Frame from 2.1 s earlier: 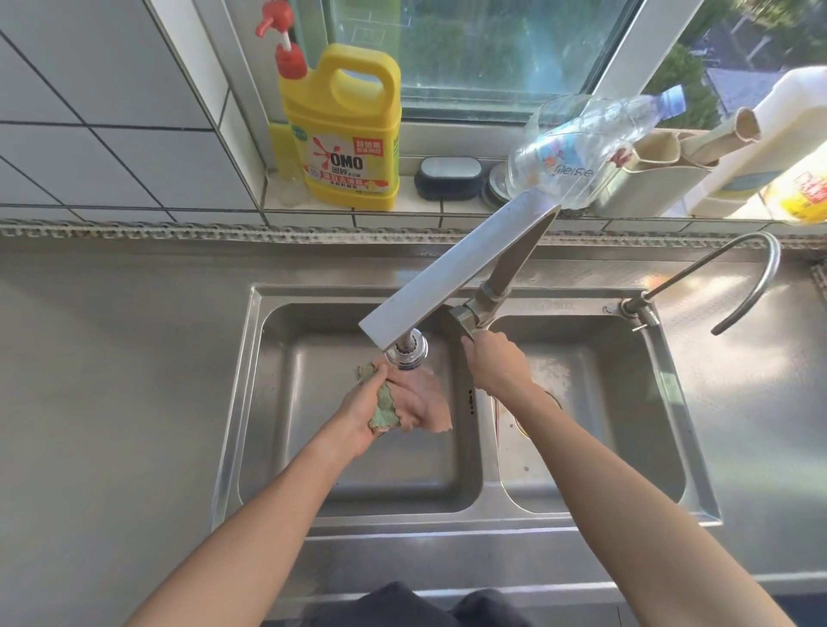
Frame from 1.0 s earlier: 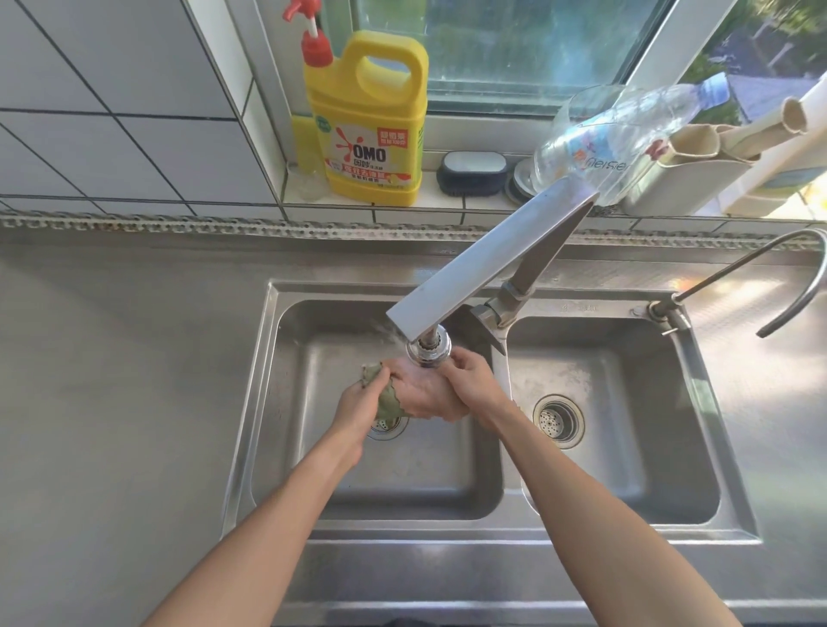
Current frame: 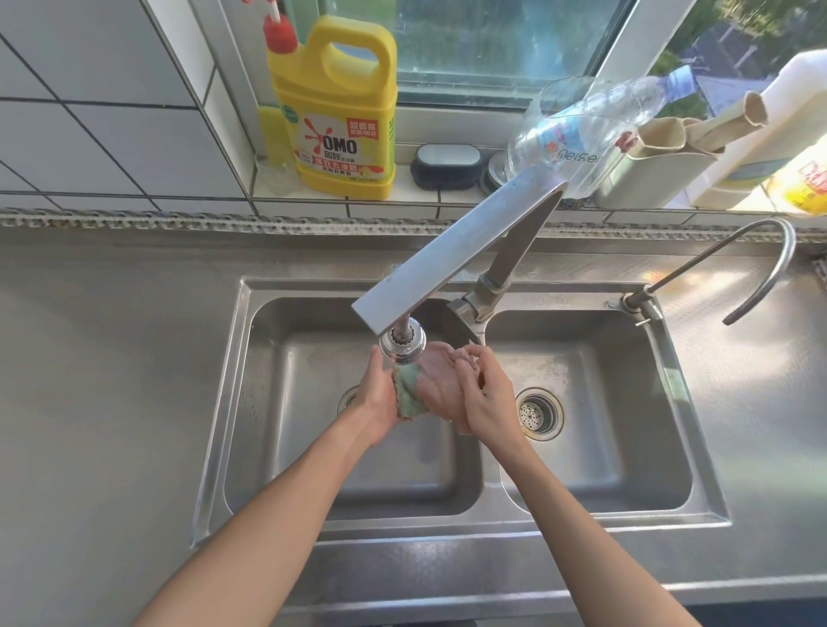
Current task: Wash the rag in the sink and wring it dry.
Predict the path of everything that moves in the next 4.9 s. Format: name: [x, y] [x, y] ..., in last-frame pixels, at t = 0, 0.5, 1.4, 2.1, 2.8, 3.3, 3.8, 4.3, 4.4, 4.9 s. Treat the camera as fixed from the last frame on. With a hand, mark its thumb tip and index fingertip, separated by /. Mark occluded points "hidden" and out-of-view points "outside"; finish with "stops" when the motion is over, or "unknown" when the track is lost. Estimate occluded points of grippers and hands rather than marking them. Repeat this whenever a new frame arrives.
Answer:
pink and green rag: [432, 384] [407, 383] [394, 383] [410, 400] [394, 396] [378, 392] [400, 395] [403, 410] [402, 408] [409, 399]
left hand: [385, 344]/[431, 365] [366, 348]/[398, 355] [381, 327]/[388, 343] [414, 363]/[414, 382] [386, 355]/[394, 346] [362, 333]/[387, 339] [384, 346]/[388, 353] [397, 351]/[395, 353] [399, 356]/[396, 358] [377, 377]/[373, 369]
right hand: [463, 361]/[456, 356] [441, 348]/[433, 346] [392, 347]/[397, 340] [420, 335]/[414, 351] [395, 345]/[395, 353] [399, 348]/[370, 359] [412, 338]/[402, 344] [387, 355]/[393, 359] [387, 352]/[398, 359] [389, 361]/[385, 361]

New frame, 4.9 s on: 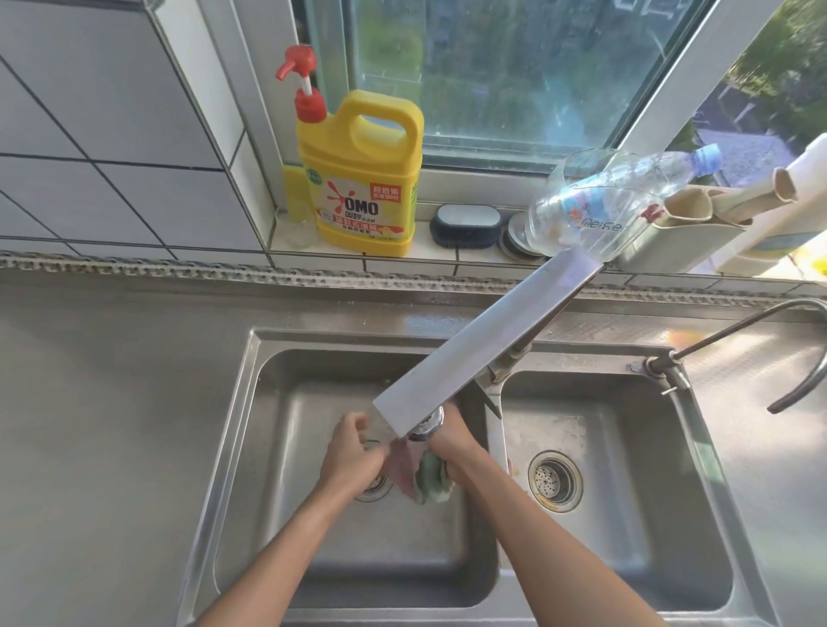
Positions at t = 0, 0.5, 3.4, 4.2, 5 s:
left hand: [386, 442]/[382, 432] [433, 438]/[421, 453] [427, 406]/[422, 411] [437, 419]/[440, 434] [416, 474]/[406, 434]
right hand: [400, 427]/[397, 427] [431, 419]/[428, 454] [420, 401]/[427, 420] [448, 391]/[441, 422] [397, 418]/[398, 427]

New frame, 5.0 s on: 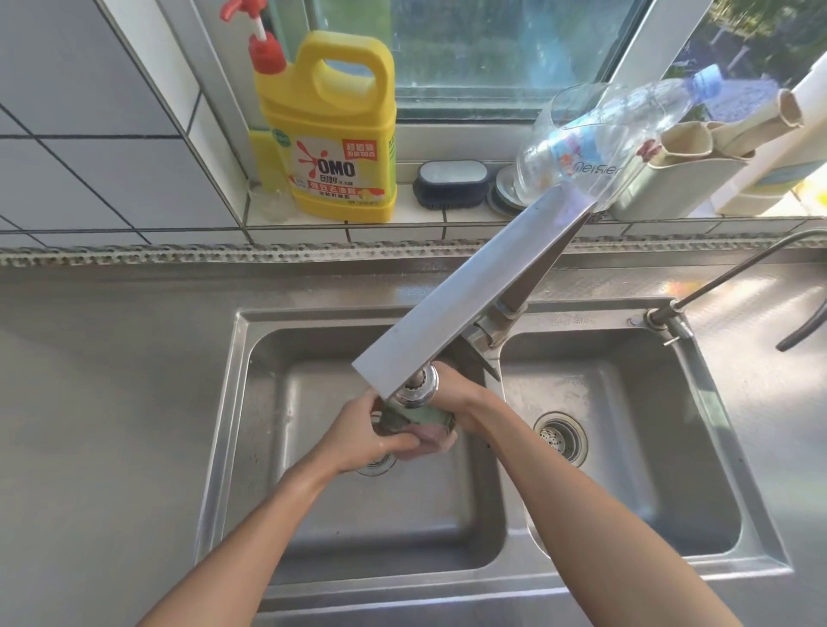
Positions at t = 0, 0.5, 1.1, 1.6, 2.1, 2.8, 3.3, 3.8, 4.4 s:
pink and green rag: [416, 429] [401, 429] [413, 417] [414, 430] [416, 443] [429, 435] [438, 428] [399, 431] [400, 440]
left hand: [417, 443]/[405, 405] [388, 388]/[403, 398] [398, 406]/[408, 406] [403, 381]/[412, 388] [414, 389]/[418, 395] [410, 386]/[408, 383] [447, 376]/[452, 388] [384, 407]/[377, 423] [416, 411]/[407, 396]
right hand: [394, 389]/[395, 399] [399, 399]/[384, 400] [430, 367]/[456, 391] [386, 390]/[389, 390] [400, 388]/[410, 389] [401, 387]/[408, 383] [451, 363]/[444, 385] [425, 379]/[422, 400] [415, 389]/[411, 394]

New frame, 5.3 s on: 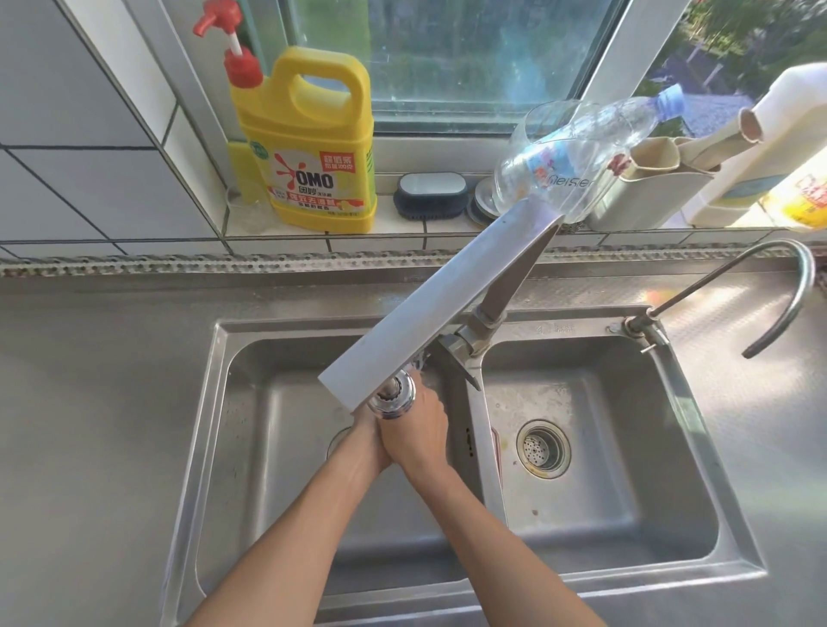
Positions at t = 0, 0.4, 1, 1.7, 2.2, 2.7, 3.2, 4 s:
pink and green rag: [400, 444] [409, 441] [411, 440] [371, 438] [387, 439] [402, 441] [410, 426] [379, 430]

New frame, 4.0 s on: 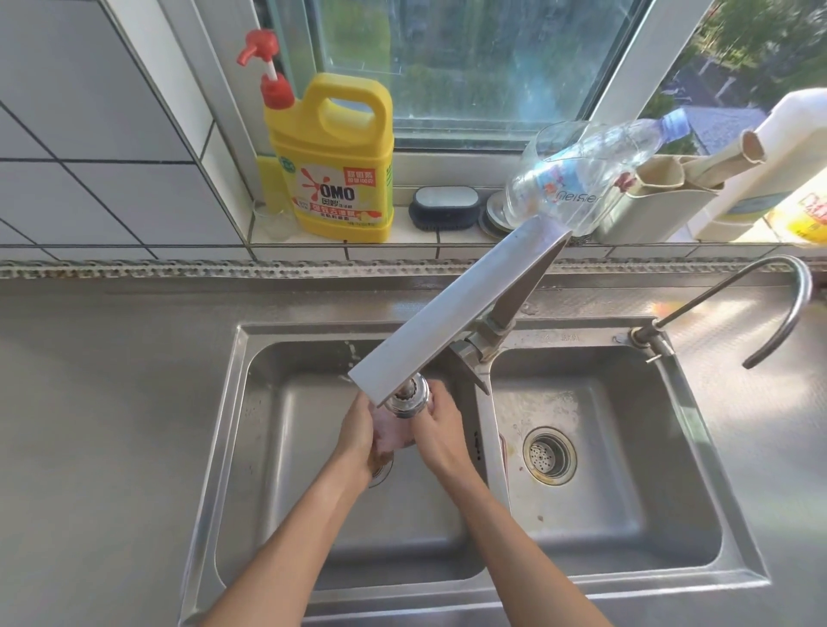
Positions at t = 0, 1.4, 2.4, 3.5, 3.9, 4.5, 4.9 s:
pink and green rag: [392, 430] [410, 446] [372, 468] [405, 510] [363, 543] [335, 485] [338, 472]
left hand: [383, 394]/[398, 405] [397, 417]/[391, 430] [389, 491]/[369, 469] [397, 540]/[400, 462] [331, 441]/[391, 450] [341, 399]/[330, 446] [328, 419]/[335, 432]
right hand: [410, 394]/[407, 393] [410, 402]/[403, 429] [481, 375]/[492, 381] [384, 539]/[387, 480] [331, 507]/[295, 571] [335, 511]/[339, 518] [357, 488]/[349, 481]

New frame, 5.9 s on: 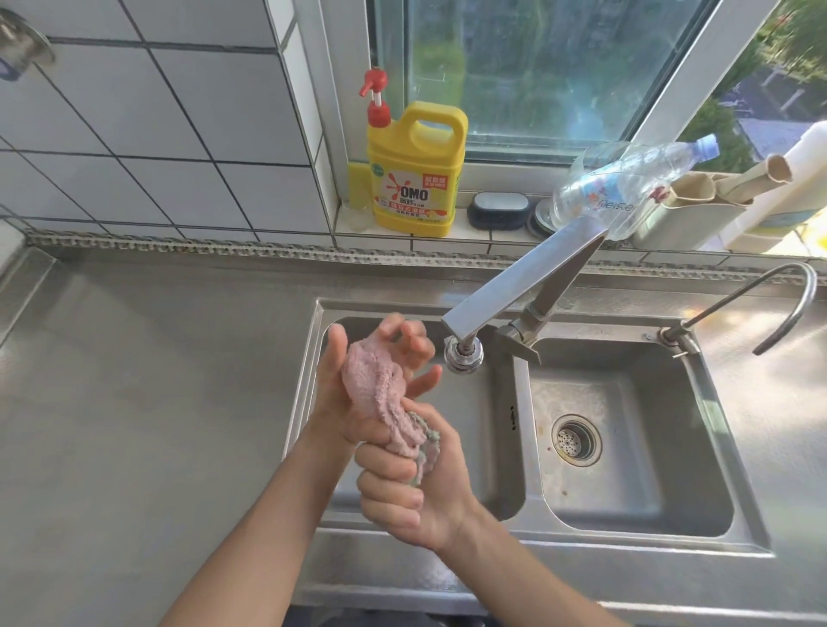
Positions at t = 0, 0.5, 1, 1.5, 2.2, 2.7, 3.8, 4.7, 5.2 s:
pink and green rag: [386, 405] [387, 408] hidden hidden [400, 407] [384, 395] [406, 379] [415, 392] [412, 399]
left hand: [377, 316]/[408, 325] [397, 314]/[368, 363] [389, 348]/[391, 364] [391, 370]/[399, 383] [363, 310]/[391, 336] [378, 291]/[396, 320] [398, 321]/[409, 340] [377, 373]/[401, 377] [395, 369]/[415, 389]

